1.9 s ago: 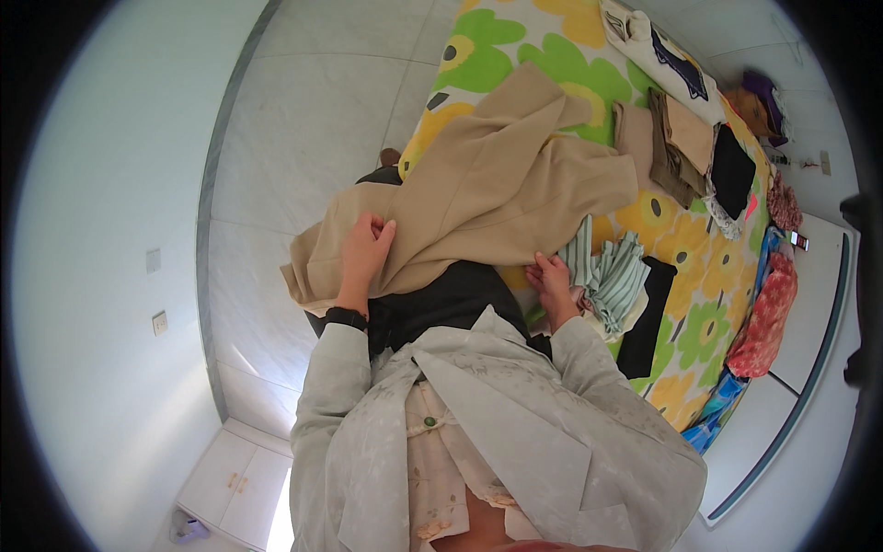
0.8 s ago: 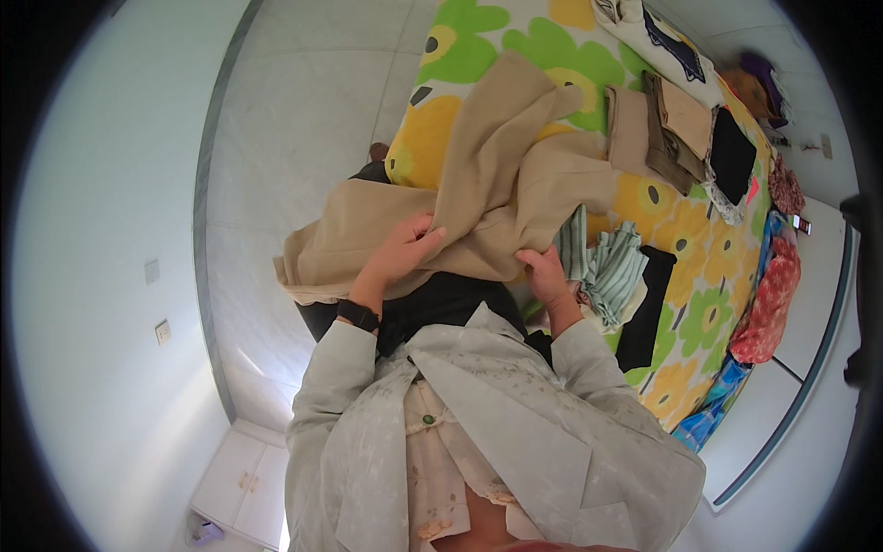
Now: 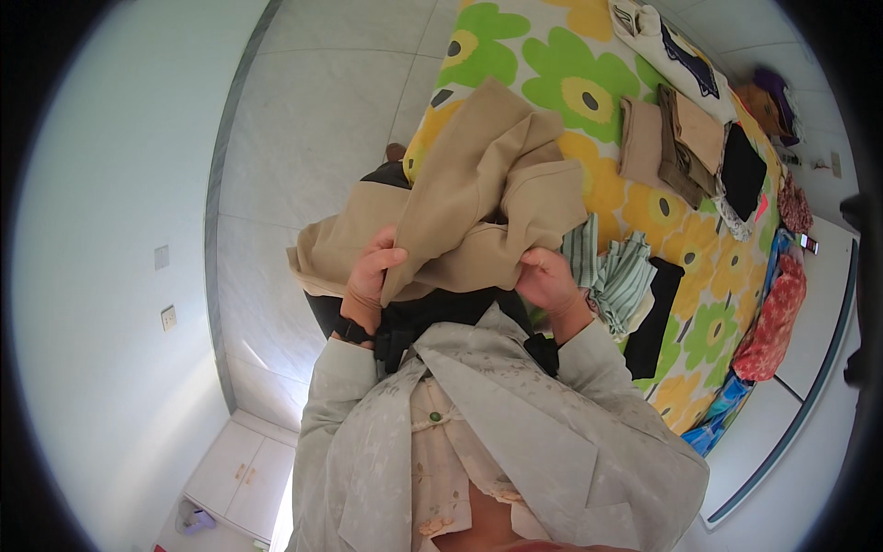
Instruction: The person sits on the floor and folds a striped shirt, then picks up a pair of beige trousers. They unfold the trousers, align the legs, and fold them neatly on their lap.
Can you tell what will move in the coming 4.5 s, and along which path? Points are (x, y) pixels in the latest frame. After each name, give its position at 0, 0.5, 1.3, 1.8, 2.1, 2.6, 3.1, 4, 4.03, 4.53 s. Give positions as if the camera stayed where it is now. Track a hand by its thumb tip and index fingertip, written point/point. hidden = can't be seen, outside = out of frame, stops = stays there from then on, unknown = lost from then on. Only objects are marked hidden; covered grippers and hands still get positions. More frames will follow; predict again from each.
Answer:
beige trousers: (455, 218) (457, 219) (442, 218) (421, 215) (415, 223) (418, 235) (419, 234) (423, 211) stops
left hand: (395, 251)/(419, 228) (444, 279)/(456, 259) (466, 274)/(449, 268) (372, 261)/(388, 231) (372, 263)/(387, 233) (463, 302)/(468, 288) (464, 313)/(470, 299) (389, 274)/(376, 265) (388, 273)/(374, 263) (367, 274)/(369, 264)
right hand: (524, 254)/(502, 231) (532, 234)/(495, 221) (499, 258)/(461, 225) (485, 203)/(476, 183) (467, 242)/(464, 242) (466, 246)/(451, 238) (494, 230)/(468, 226) (499, 229)/(502, 213) (500, 229)/(506, 211) (508, 227)/(508, 213)

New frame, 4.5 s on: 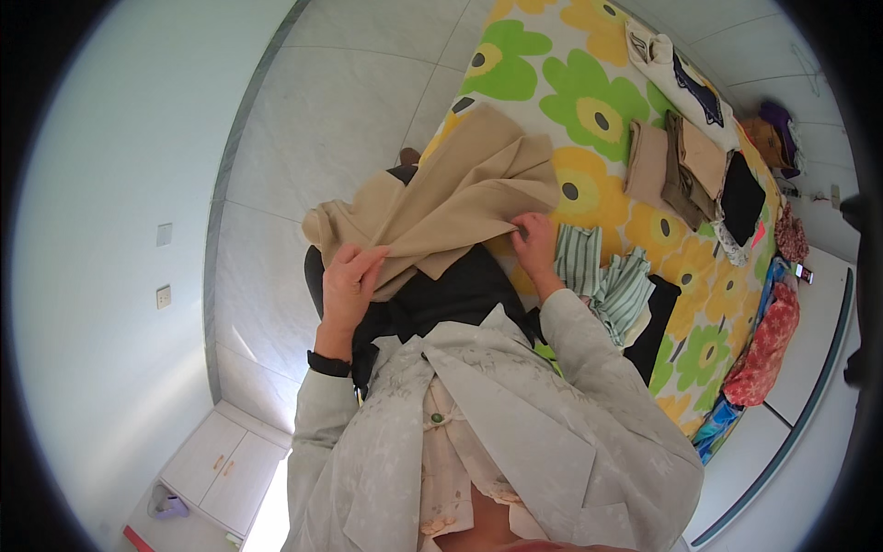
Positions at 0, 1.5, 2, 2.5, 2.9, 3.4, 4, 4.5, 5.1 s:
beige trousers: (435, 210) (418, 286) (409, 290) (397, 304) (411, 312) (404, 296) (405, 295) (409, 304) (412, 308)
left hand: (378, 262)/(382, 252) (356, 328)/(357, 330) (353, 327)/(355, 336) (357, 327)/(356, 337) (358, 323)/(354, 332) (356, 322)/(351, 332) (348, 315)/(348, 327) (377, 342)/(374, 341) (385, 367)/(375, 371)
right hand: (515, 234)/(516, 221) (481, 195)/(480, 184) (468, 184)/(467, 175) (390, 288)/(380, 275) (387, 305)/(383, 296) (416, 263)/(411, 261) (440, 230)/(443, 224) (469, 248)/(469, 236) (464, 220)/(453, 214)

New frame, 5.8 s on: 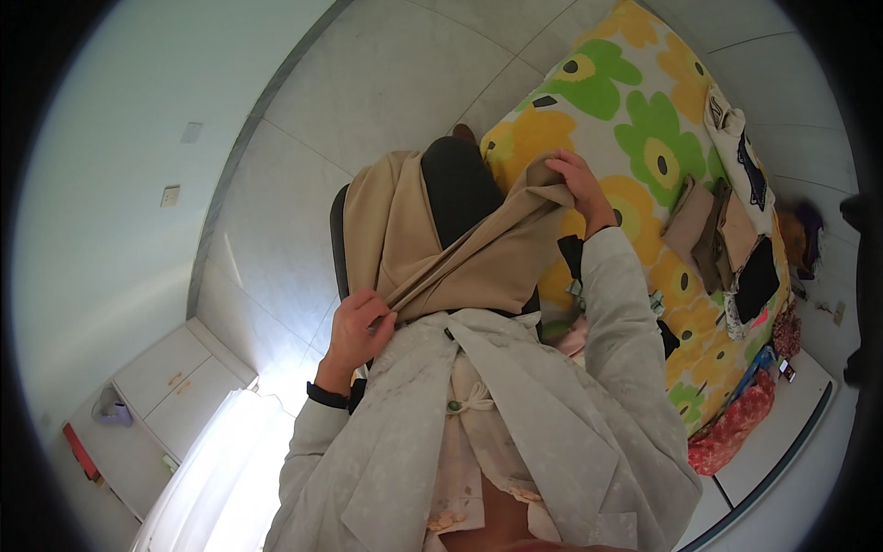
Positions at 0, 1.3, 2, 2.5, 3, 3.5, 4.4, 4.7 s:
beige trousers: (444, 269) (440, 253) (442, 250) (439, 249) (442, 257) (461, 248) stops
left hand: (391, 317)/(383, 319) (384, 296)/(385, 284) (380, 291)/(379, 283) (381, 291)/(378, 283) (382, 290)/(375, 290) stops
right hand: (548, 162)/(546, 163) (563, 217)/(557, 187) (546, 192)/(542, 176) (508, 157)/(524, 155) (570, 176)/(564, 167) (599, 203)/(599, 193) (579, 238)/(578, 242) (580, 245)/(587, 231)

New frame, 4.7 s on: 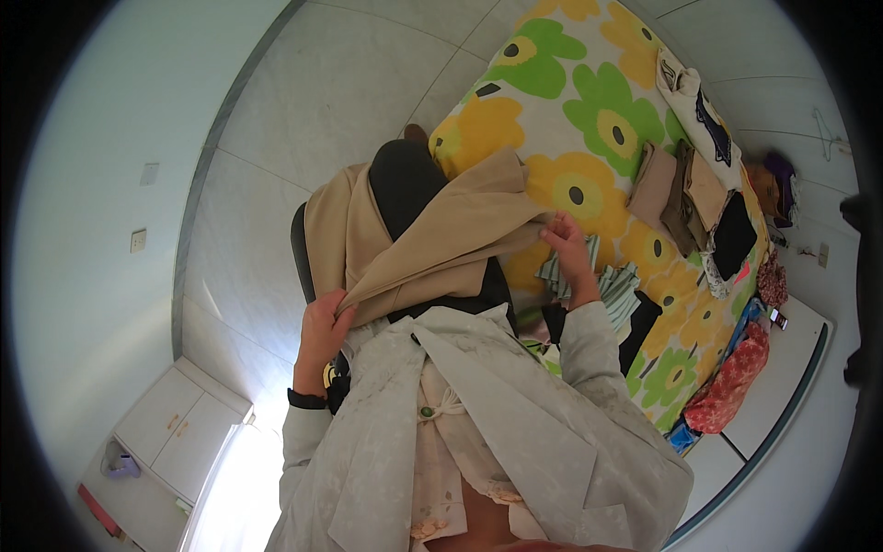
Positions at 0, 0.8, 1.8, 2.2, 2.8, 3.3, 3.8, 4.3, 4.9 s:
beige trousers: (425, 251) (424, 249) (425, 247) (422, 248) (420, 245) (412, 249) (422, 245) (439, 244) (506, 236)
left hand: (353, 305)/(347, 306) (353, 307)/(347, 308) (342, 301)/(344, 294) (345, 304)/(351, 294) (341, 291)/(339, 286) (346, 290)/(340, 285) (347, 294)/(348, 288) (362, 298)/(363, 291) (378, 242)/(378, 230)
right hand: (543, 228)/(548, 213) (553, 188)/(543, 172) (559, 182)/(557, 169) (559, 176)/(557, 164) (544, 196)/(536, 187) (556, 192)/(555, 188) (586, 191)/(585, 187) (629, 206)/(626, 198) (782, 286)/(782, 263)

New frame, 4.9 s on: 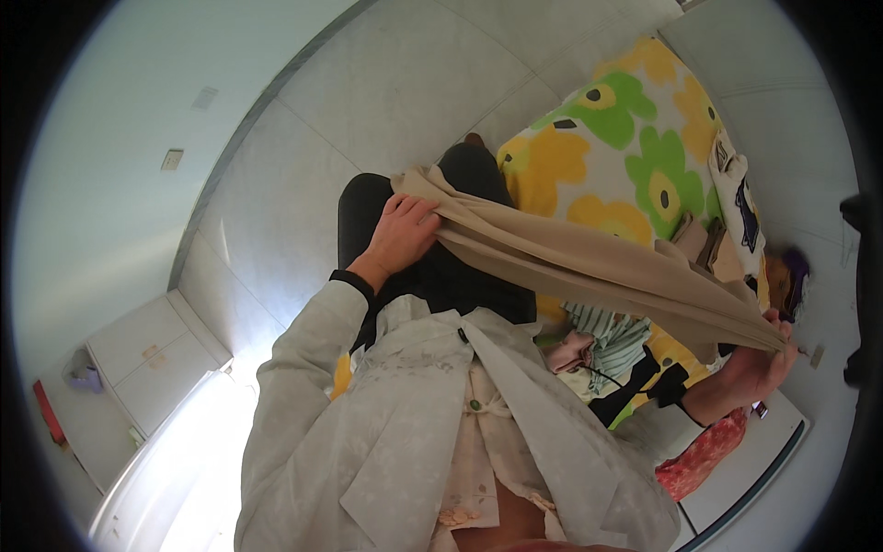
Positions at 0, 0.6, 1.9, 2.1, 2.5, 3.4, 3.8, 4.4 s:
beige trousers: (566, 259) (581, 244) (572, 242) (575, 239) (577, 239) (570, 238) stops
left hand: (432, 232)/(437, 221) (454, 231)/(453, 222) (449, 214)/(447, 209) (459, 218)/(454, 205) (453, 206)/(450, 195) (432, 216)/(431, 213) (435, 200)/(433, 196) (408, 185)/(403, 184)
right hand: (780, 359)/(784, 340) (822, 380)/(827, 351) (823, 384)/(828, 351) (823, 377)/(825, 345) (820, 369)/(822, 339) (813, 354)/(813, 331) (807, 355)/(805, 328) (796, 352)/(795, 327)

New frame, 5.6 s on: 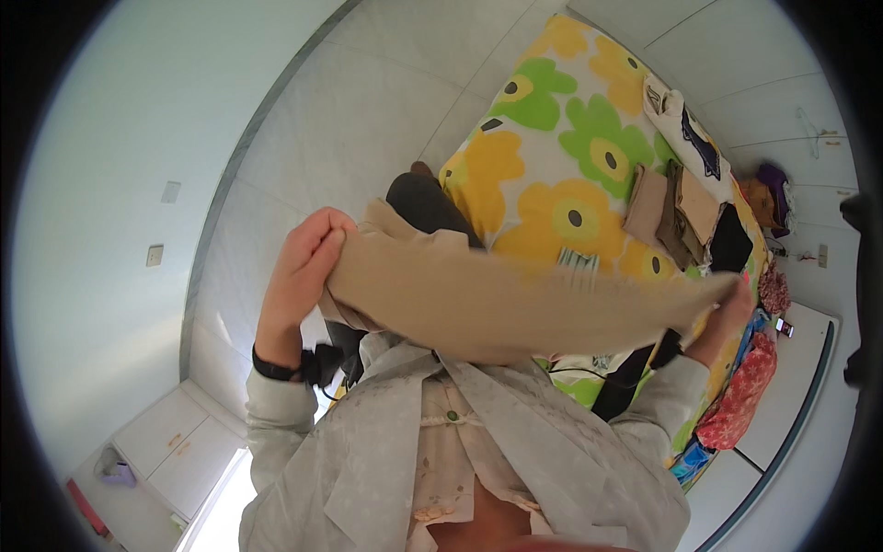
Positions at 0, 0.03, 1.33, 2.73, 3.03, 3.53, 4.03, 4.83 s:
beige trousers: (490, 301) (489, 288) (467, 252) (472, 247) (467, 252) (465, 255) stops
left hand: (342, 249)/(353, 254) (341, 238)/(347, 243) (361, 241)/(358, 241) (439, 222)/(434, 222) (440, 218)/(435, 219) (436, 214)/(432, 215) (429, 226)/(422, 227) (429, 238)/(422, 238)
right hand: (731, 288)/(736, 285) (715, 274)/(719, 272) (644, 219)/(646, 219) (549, 272)/(545, 279) (525, 272)/(518, 275) (525, 266)/(522, 265) (532, 319)/(530, 315) (538, 207)/(539, 199)

